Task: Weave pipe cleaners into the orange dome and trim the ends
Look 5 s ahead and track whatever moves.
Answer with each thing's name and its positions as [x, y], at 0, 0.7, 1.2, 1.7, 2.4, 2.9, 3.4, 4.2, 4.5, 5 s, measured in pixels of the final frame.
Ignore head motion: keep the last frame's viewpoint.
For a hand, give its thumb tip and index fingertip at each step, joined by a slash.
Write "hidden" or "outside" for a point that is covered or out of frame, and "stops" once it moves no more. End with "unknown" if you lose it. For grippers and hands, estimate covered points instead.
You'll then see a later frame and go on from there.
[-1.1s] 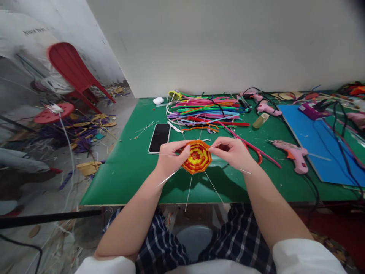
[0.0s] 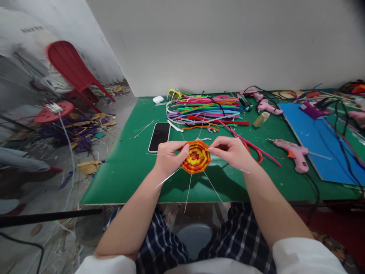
orange and yellow woven pipe cleaner dome with white spokes: [196, 157] [196, 155] [196, 156] [199, 159] [197, 157] [197, 155] [198, 154] [211, 178] [203, 165] [200, 157]
left hand: [187, 146]/[192, 147] [198, 150]/[201, 143] [198, 152]/[201, 143] [199, 151]/[202, 144] [197, 149]/[201, 142] [198, 148]/[202, 141] [196, 148]/[200, 140] [206, 176]/[225, 172] [205, 157]/[208, 148] [201, 151]/[204, 143]
right hand: [209, 150]/[210, 153] [210, 149]/[208, 149] [210, 148]/[206, 146] [209, 147]/[206, 147] [211, 148]/[208, 147] [215, 153]/[212, 151] [217, 153]/[214, 154] [227, 164]/[226, 168] [224, 153]/[225, 156] [216, 152]/[212, 145]

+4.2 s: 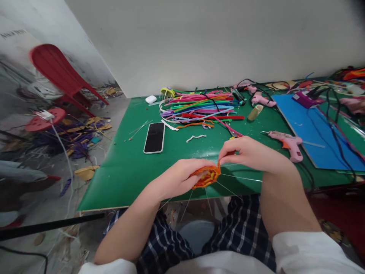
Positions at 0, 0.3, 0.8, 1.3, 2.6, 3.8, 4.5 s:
orange and yellow woven pipe cleaner dome with white spokes: [205, 175] [197, 162] [193, 156] [194, 157] [194, 169] [191, 158] [190, 154]
left hand: [200, 174]/[219, 168] [198, 155]/[200, 146] [194, 149]/[196, 141] [196, 151]/[197, 143] [196, 166]/[203, 160] [193, 149]/[193, 148] [191, 146]/[192, 142]
right hand: [221, 161]/[220, 164] [217, 150]/[219, 152] [208, 149]/[205, 143] [206, 149]/[208, 150] [201, 157]/[199, 157] [204, 153]/[199, 147] [201, 142]/[200, 141]

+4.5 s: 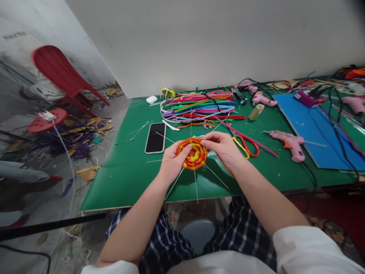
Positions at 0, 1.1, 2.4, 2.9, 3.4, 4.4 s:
orange and yellow woven pipe cleaner dome with white spokes: [192, 154] [197, 165] [195, 161] [197, 165] [206, 188] [194, 157]
left hand: [192, 146]/[193, 142] [200, 158]/[204, 147] [196, 151]/[198, 147] [198, 157]/[204, 155] [212, 182]/[223, 183] [193, 147]/[195, 143]
right hand: [202, 142]/[201, 141] [202, 150]/[201, 150] [210, 151]/[209, 154] [204, 152]/[204, 155] [220, 168]/[217, 171] [204, 144]/[204, 144]

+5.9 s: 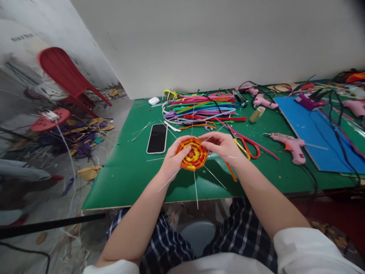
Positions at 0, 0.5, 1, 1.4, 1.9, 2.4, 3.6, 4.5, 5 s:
orange and yellow woven pipe cleaner dome with white spokes: [192, 154] [191, 154] [194, 159] [192, 155] [196, 153] [196, 165] [195, 162] [198, 193] [190, 159]
left hand: [191, 147]/[193, 139] [191, 147]/[192, 139] [195, 152]/[200, 144] [191, 148]/[194, 140] [199, 164]/[197, 135] [195, 162]/[200, 146] [197, 152]/[198, 153] [207, 185]/[212, 193] [188, 147]/[190, 146]
right hand: [203, 144]/[199, 140] [203, 145]/[199, 144] [204, 146]/[203, 149] [204, 145]/[201, 145] [206, 142]/[204, 141] [203, 152]/[201, 151] [213, 157]/[210, 160] [212, 170]/[211, 173] [206, 147]/[203, 149]

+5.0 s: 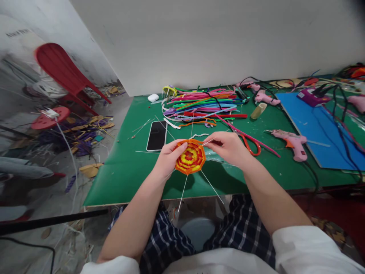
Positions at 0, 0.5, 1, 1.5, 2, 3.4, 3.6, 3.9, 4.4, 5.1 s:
orange and yellow woven pipe cleaner dome with white spokes: [189, 157] [189, 153] [191, 154] [191, 155] [194, 164] [196, 171] [198, 177] [202, 185] [193, 157] [197, 156]
left hand: [188, 144]/[190, 143] [185, 141]/[187, 139] [188, 143]/[190, 139] [190, 152]/[193, 139] [191, 165]/[199, 147] [198, 161]/[203, 164] [203, 169]/[208, 172] [208, 176]/[215, 175] [193, 146]/[194, 143] [191, 176]/[198, 145]
right hand: [206, 144]/[203, 146] [201, 143]/[200, 144] [202, 142]/[202, 143] [201, 146]/[203, 146] [202, 154]/[203, 154] [203, 154]/[205, 158] [208, 157]/[210, 159] [215, 164]/[214, 167] [208, 149]/[208, 150] [207, 145]/[208, 146]

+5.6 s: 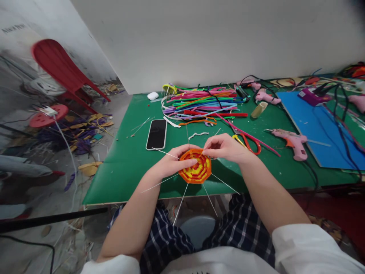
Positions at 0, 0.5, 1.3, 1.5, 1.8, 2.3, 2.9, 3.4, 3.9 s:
orange and yellow woven pipe cleaner dome with white spokes: [195, 165] [195, 164] [198, 169] [198, 166] [198, 165] [199, 183] [195, 166] [191, 153] [193, 154]
left hand: [197, 161]/[201, 150] [195, 151]/[200, 152] [201, 156]/[203, 161] [200, 154]/[201, 160] [200, 153]/[202, 159] [206, 173]/[209, 180] [193, 152]/[198, 152] [185, 141]/[188, 141] [188, 143]/[192, 143]
right hand: [204, 154]/[205, 154] [204, 153]/[204, 154] [220, 160]/[217, 162] [218, 159]/[219, 164] [212, 160]/[213, 165] [211, 160]/[210, 164] [210, 154]/[209, 156] [207, 144]/[204, 146] [213, 150]/[203, 146]

